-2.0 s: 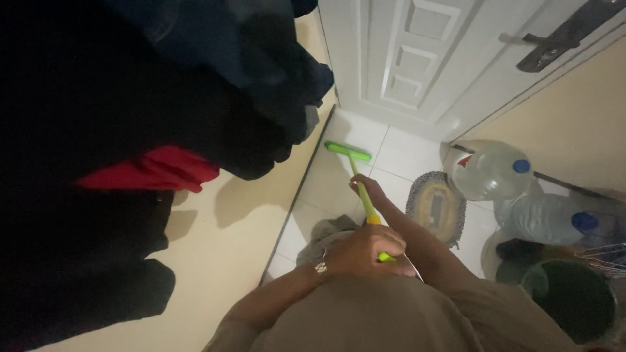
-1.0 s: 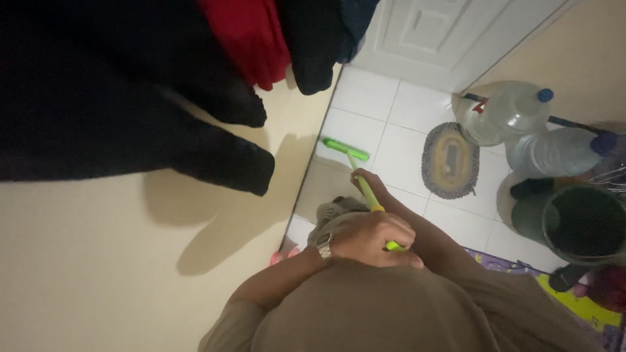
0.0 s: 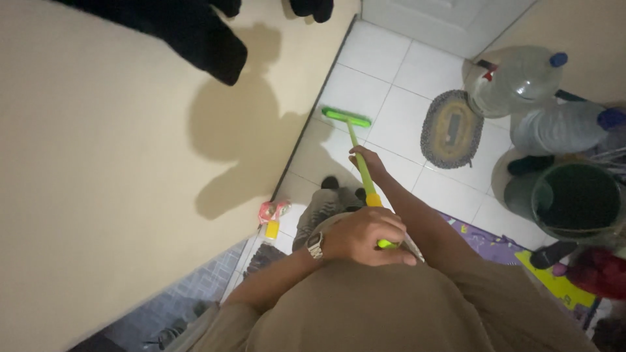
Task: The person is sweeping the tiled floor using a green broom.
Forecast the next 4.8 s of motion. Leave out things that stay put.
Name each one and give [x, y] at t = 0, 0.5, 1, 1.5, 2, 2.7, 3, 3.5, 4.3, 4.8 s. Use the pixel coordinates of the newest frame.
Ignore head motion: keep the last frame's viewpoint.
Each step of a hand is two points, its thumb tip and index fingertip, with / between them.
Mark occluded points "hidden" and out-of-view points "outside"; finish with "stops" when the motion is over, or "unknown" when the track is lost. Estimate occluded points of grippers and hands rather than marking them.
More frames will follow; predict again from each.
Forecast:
green broom: [365, 176] [340, 199] [306, 241] [304, 271] [324, 305] [311, 339] outside outside outside outside
left hand: [411, 265]/[385, 252] [372, 312]/[345, 287] outside/[286, 344] outside outside outside outside outside outside outside
right hand: [349, 157]/[351, 152] [332, 176]/[334, 170] [309, 207]/[311, 200] [304, 229]/[306, 223] [318, 256]/[316, 248] [316, 286]/[315, 277] [303, 309]/[303, 301] [287, 346]/[288, 336] outside outside

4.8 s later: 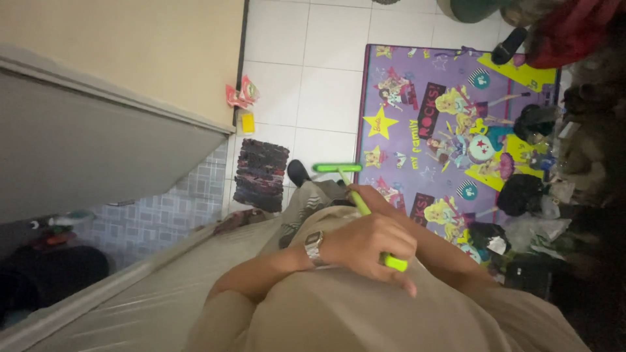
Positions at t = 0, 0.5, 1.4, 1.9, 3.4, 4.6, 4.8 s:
green broom: [360, 203] [362, 200] [328, 141] [324, 110] outside outside outside
left hand: [410, 295]/[388, 259] [408, 285]/[393, 260] [339, 209]/[327, 195] [334, 171]/[321, 156] outside outside outside
right hand: [348, 190]/[344, 195] [346, 201]/[346, 182] [324, 133]/[326, 129] [321, 107]/[321, 102] [356, 13]/[355, 7] outside outside

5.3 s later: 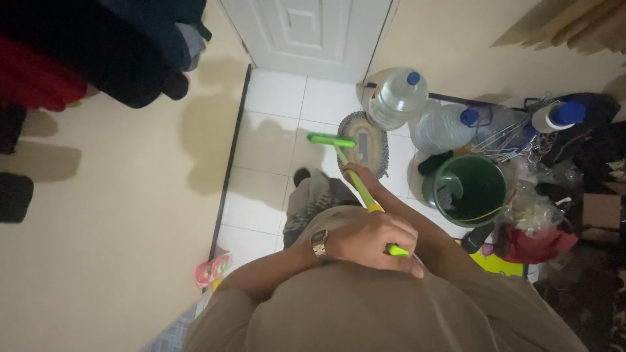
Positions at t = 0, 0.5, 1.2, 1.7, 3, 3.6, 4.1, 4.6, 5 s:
green broom: [362, 190] [351, 137] [338, 82] [352, 54] [312, 111] [321, 140] [339, 185] [331, 216] [302, 250]
left hand: [417, 278]/[392, 255] [379, 183]/[369, 174] [346, 89]/[336, 90] [382, 25]/[367, 36] [308, 140]/[304, 135] [335, 197]/[324, 185] [375, 268]/[358, 256] [361, 323]/[337, 297] outside
right hand: [343, 175]/[342, 171] [340, 138]/[340, 132] [334, 98]/[334, 92] [344, 82]/[341, 78] [313, 119]/[313, 114] [318, 139]/[317, 133] [327, 170]/[326, 164] [321, 193]/[321, 188] [304, 215]/[305, 208]

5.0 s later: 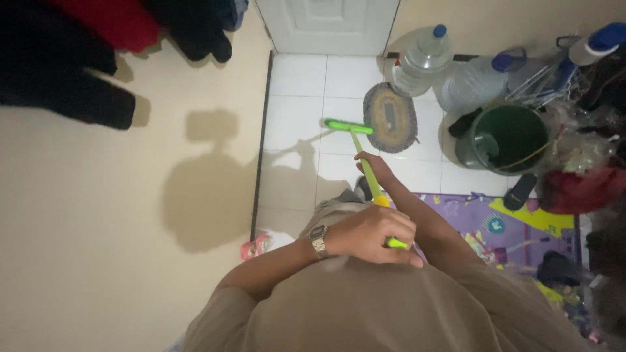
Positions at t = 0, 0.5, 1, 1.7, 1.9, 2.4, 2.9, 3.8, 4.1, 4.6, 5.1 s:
green broom: [371, 179] [351, 238] [361, 226] [394, 108] [397, 103] [390, 147] [372, 219] [386, 138] [395, 95] [390, 101] [365, 191]
left hand: [417, 269]/[393, 249] [377, 351]/[358, 322] [397, 326]/[378, 305] [464, 145]/[442, 142] [471, 140]/[449, 141] [458, 202]/[425, 186] [425, 317]/[396, 295] [449, 190]/[418, 179] [463, 133]/[432, 126] [456, 150]/[425, 143] [408, 286]/[384, 266]
right hand: [356, 166]/[356, 160] [343, 216]/[342, 211] [353, 200]/[346, 201] [369, 110]/[368, 104] [371, 106]/[371, 100] [365, 143]/[365, 138] [359, 202]/[356, 196] [365, 137]/[365, 131] [373, 104]/[371, 97] [368, 101]/[367, 98] [354, 174]/[349, 168]

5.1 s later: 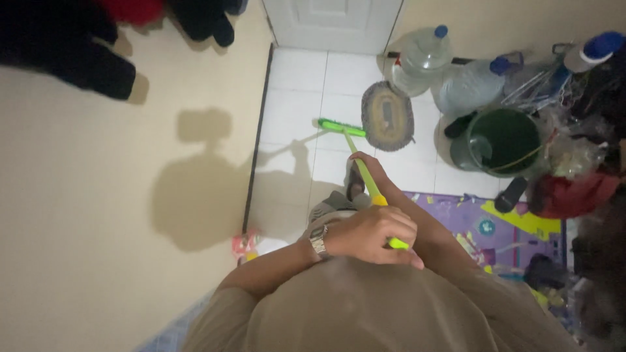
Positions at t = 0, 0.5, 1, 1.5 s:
green broom: [369, 180] [361, 213] [376, 148] [393, 80]
left hand: [417, 269]/[392, 250] [409, 324]/[384, 295] [434, 220]/[404, 201] [460, 123]/[433, 113]
right hand: [355, 165]/[350, 159] [349, 192]/[343, 186] [357, 141]/[355, 136] [370, 84]/[367, 78]

